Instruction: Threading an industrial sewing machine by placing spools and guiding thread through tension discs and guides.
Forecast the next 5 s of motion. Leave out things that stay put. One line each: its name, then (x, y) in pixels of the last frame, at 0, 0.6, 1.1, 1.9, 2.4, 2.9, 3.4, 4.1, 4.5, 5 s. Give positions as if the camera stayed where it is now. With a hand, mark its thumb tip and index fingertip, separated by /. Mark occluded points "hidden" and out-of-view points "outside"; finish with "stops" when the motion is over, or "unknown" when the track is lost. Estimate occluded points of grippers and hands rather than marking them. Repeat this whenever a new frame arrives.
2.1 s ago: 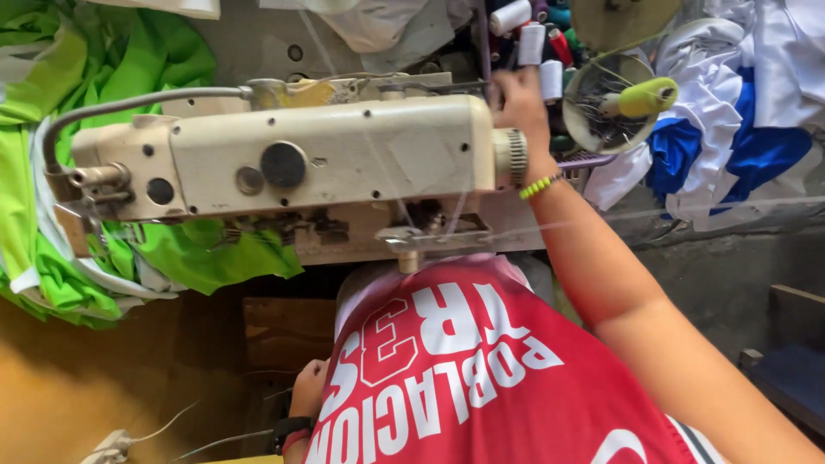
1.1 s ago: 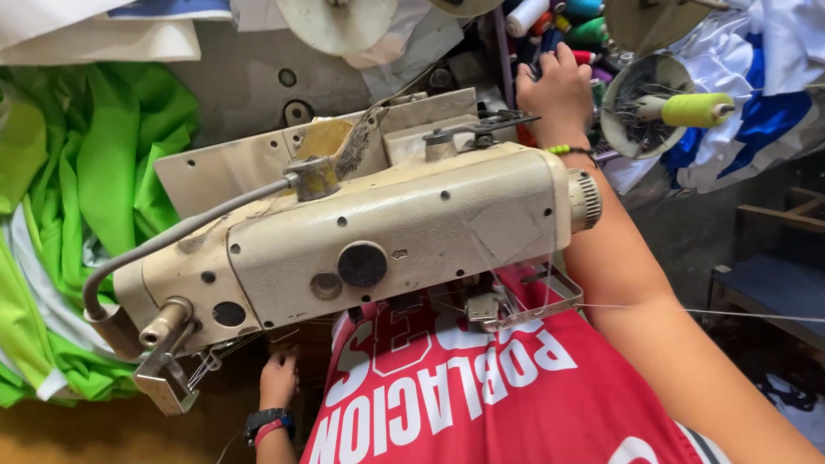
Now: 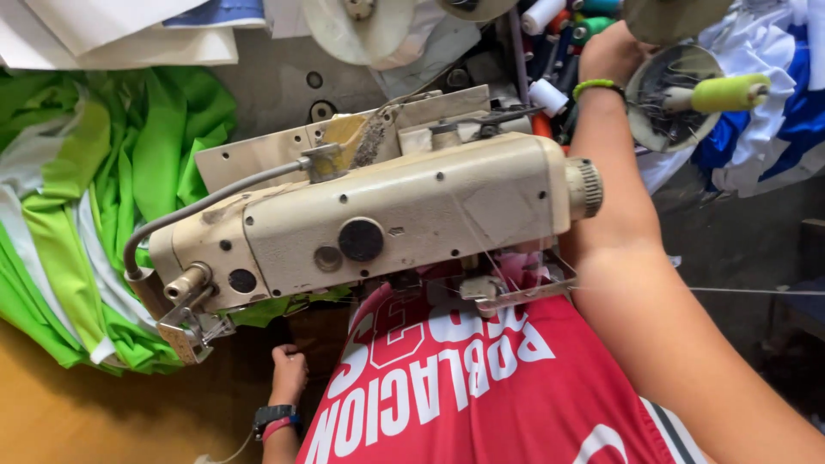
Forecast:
thick lime-green thread spool: hidden (381, 338) (561, 306) (595, 324) (493, 366) (464, 433) (460, 449) (468, 451) (468, 448) (446, 455)
thin lime-green thread spool: hidden (575, 149) (583, 302) (605, 316) (511, 359) (475, 415) (470, 431) (477, 435) (478, 435) (459, 443)
black thread snips: hidden hidden (617, 277) (640, 291) (530, 314) (468, 361) (456, 375) (462, 378) (465, 381) (482, 371)
left hand: (300, 357)/(297, 350) (392, 340)/(382, 324) (562, 313)/(554, 275) (604, 331)/(593, 286) (496, 369)/(485, 331) (469, 442)/(446, 398) (466, 457)/(438, 416) (479, 457)/(446, 416) (481, 452)/(445, 412) (471, 452)/(440, 423)
right hand: (652, 24)/(658, 24) (577, 160)/(564, 133) (588, 313)/(574, 285) (608, 329)/(597, 300) (522, 365)/(505, 344) (485, 417)/(464, 398) (476, 431)/(458, 414) (485, 436)/(467, 418) (489, 444)/(474, 421) (495, 422)/(484, 399)

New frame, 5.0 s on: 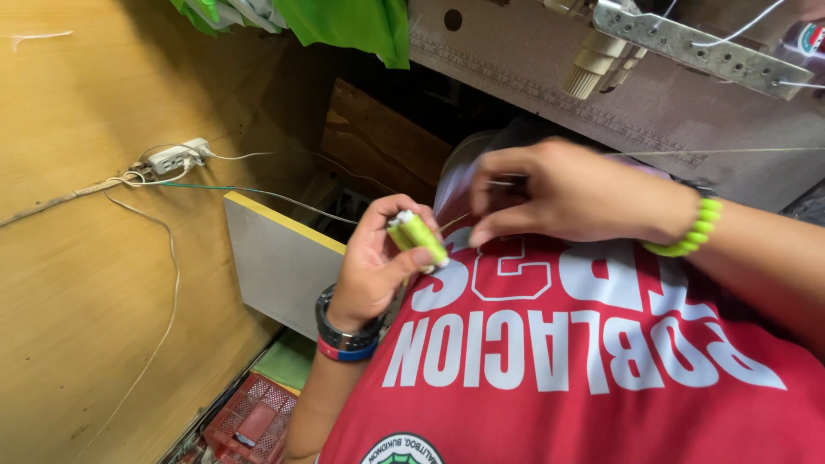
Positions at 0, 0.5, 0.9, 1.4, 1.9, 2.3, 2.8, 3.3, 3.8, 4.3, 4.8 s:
thick lime-green thread spool: (402, 238) (384, 240) (365, 239) (344, 254) (381, 210) (422, 197) (416, 194) (423, 150) (453, 125) (425, 80) (360, 56)
thin lime-green thread spool: (423, 238) (397, 227) (383, 225) (358, 255) (364, 212) (398, 199) (391, 193) (438, 146) (489, 142) (458, 91) (387, 58)
black thread snips: (508, 184) (678, 165) (600, 184) (498, 208) (654, 185) (702, 198) (713, 154) outside hidden hidden hidden
left hand: (429, 254)/(418, 208) (396, 240)/(396, 195) (385, 240)/(379, 193) (356, 267)/(355, 210) (360, 226)/(367, 177) (388, 205)/(412, 163) (375, 197)/(424, 156) (439, 168)/(466, 115) (468, 164)/(509, 120) (447, 104)/(478, 76) (383, 67)/(393, 44)
right hand: (477, 243)/(484, 218) (651, 189)/(647, 123) (514, 230)/(462, 183) (502, 235)/(461, 170) (590, 217)/(595, 223) (643, 210)/(638, 216) (697, 162)/(700, 131) outside (583, 206)/(592, 166) (698, 142)/(703, 130) outside

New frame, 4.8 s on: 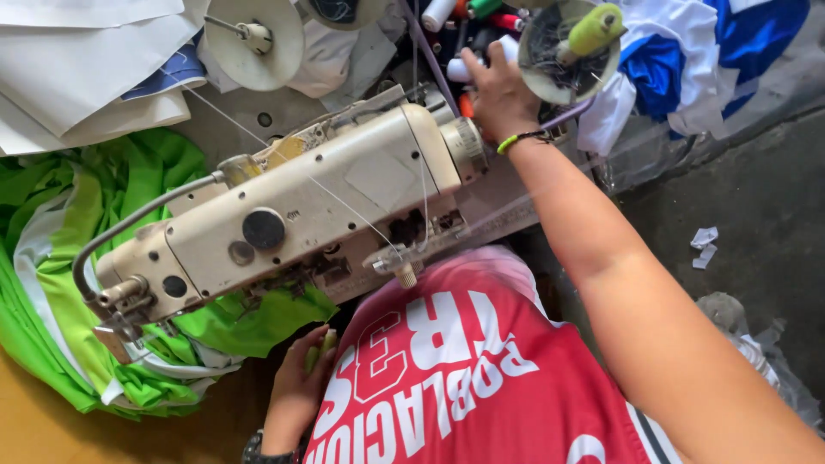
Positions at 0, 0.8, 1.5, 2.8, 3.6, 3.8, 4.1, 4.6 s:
thick lime-green thread spool: (313, 357) (302, 345) (299, 350) (470, 279) (472, 291) (462, 311) (445, 348) outside
thin lime-green thread spool: (329, 343) (316, 337) (315, 347) (490, 270) (490, 282) (483, 285) (439, 323) outside
golden-yellow thread spool: hidden hidden (494, 123) (517, 256) (505, 277) (499, 284) (470, 326) outside
left hand: (331, 351)/(326, 331) (322, 343)/(312, 352) (323, 343)/(302, 342) (488, 273)/(480, 255) (488, 283)/(484, 275) (482, 285)/(479, 275) (436, 320)/(443, 312) outside
right hand: (491, 85)/(465, 52) (485, 123)/(472, 93) (509, 134)/(496, 111) (535, 270)/(515, 223) (523, 282)/(500, 243) (517, 287)/(494, 249) (497, 327)/(459, 294) outside

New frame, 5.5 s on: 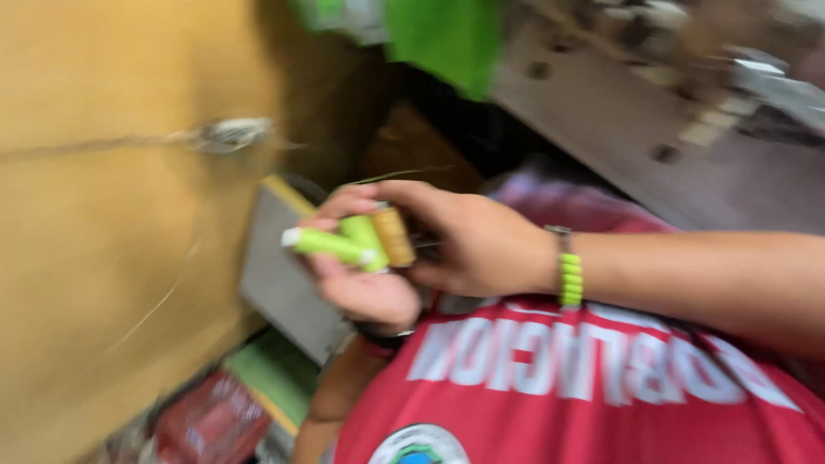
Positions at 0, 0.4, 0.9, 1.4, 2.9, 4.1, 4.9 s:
thick lime-green thread spool: (365, 241) (381, 192) (446, 181) (460, 209) (367, 34) hidden hidden
thin lime-green thread spool: (327, 245) (353, 172) (413, 158) (431, 188) hidden hidden outside
golden-yellow thread spool: (393, 236) (669, 197) hidden hidden outside stops
left hand: (313, 251)/(335, 230) (359, 166)/(374, 171) (409, 142)/(440, 159) (429, 179)/(456, 191) (362, 26)/outside unknown
right hand: (409, 272)/(371, 194) (678, 232)/(697, 169) unknown

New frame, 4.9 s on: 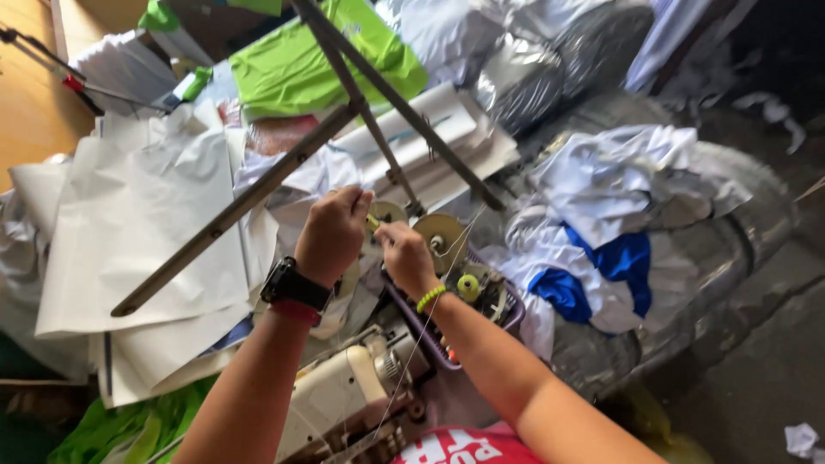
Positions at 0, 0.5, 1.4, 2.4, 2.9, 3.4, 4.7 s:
black thread snips: hidden hidden hidden hidden (384, 184) hidden (388, 237)
left hand: (369, 196)/(366, 206) (376, 196)/(384, 209) (334, 175)/(344, 188) (332, 170)/(337, 170) (347, 186)/(346, 184) (322, 177)/(329, 176) (366, 192)/(365, 194)
right hand: (377, 234)/(375, 235) (389, 203)/(386, 208) (385, 159)/(379, 169) (347, 177)/(342, 156) (357, 197)/(351, 176) (391, 193)/(387, 198) (395, 226)/(371, 229)

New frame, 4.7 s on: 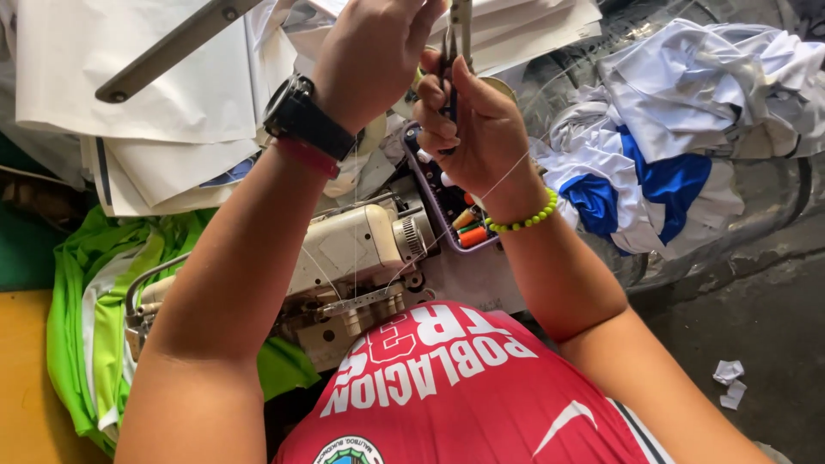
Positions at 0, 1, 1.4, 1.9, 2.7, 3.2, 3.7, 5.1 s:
thick lime-green thread spool: hidden (5, 312) (208, 182) (219, 168) (237, 145) (243, 150) (249, 155) (249, 155)
black thread snips: (447, 77) hidden hidden (236, 105) (270, 210) (320, 78) (292, 89) hidden
left hand: (435, 2)/(431, 6) outside/(2, 305) (219, 182)/(209, 164) (260, 139)/(255, 101) (224, 137)/(215, 157) (270, 119)/(282, 134) (242, 117)/(254, 135) (217, 119)/(217, 117)
right hand: (460, 65)/(429, 61) (454, 228)/(451, 222) (339, 132)/(326, 142) (216, 145)/(211, 139) (271, 228)/(273, 222) (292, 85)/(293, 93) (256, 114)/(259, 116) (286, 148)/(296, 150)

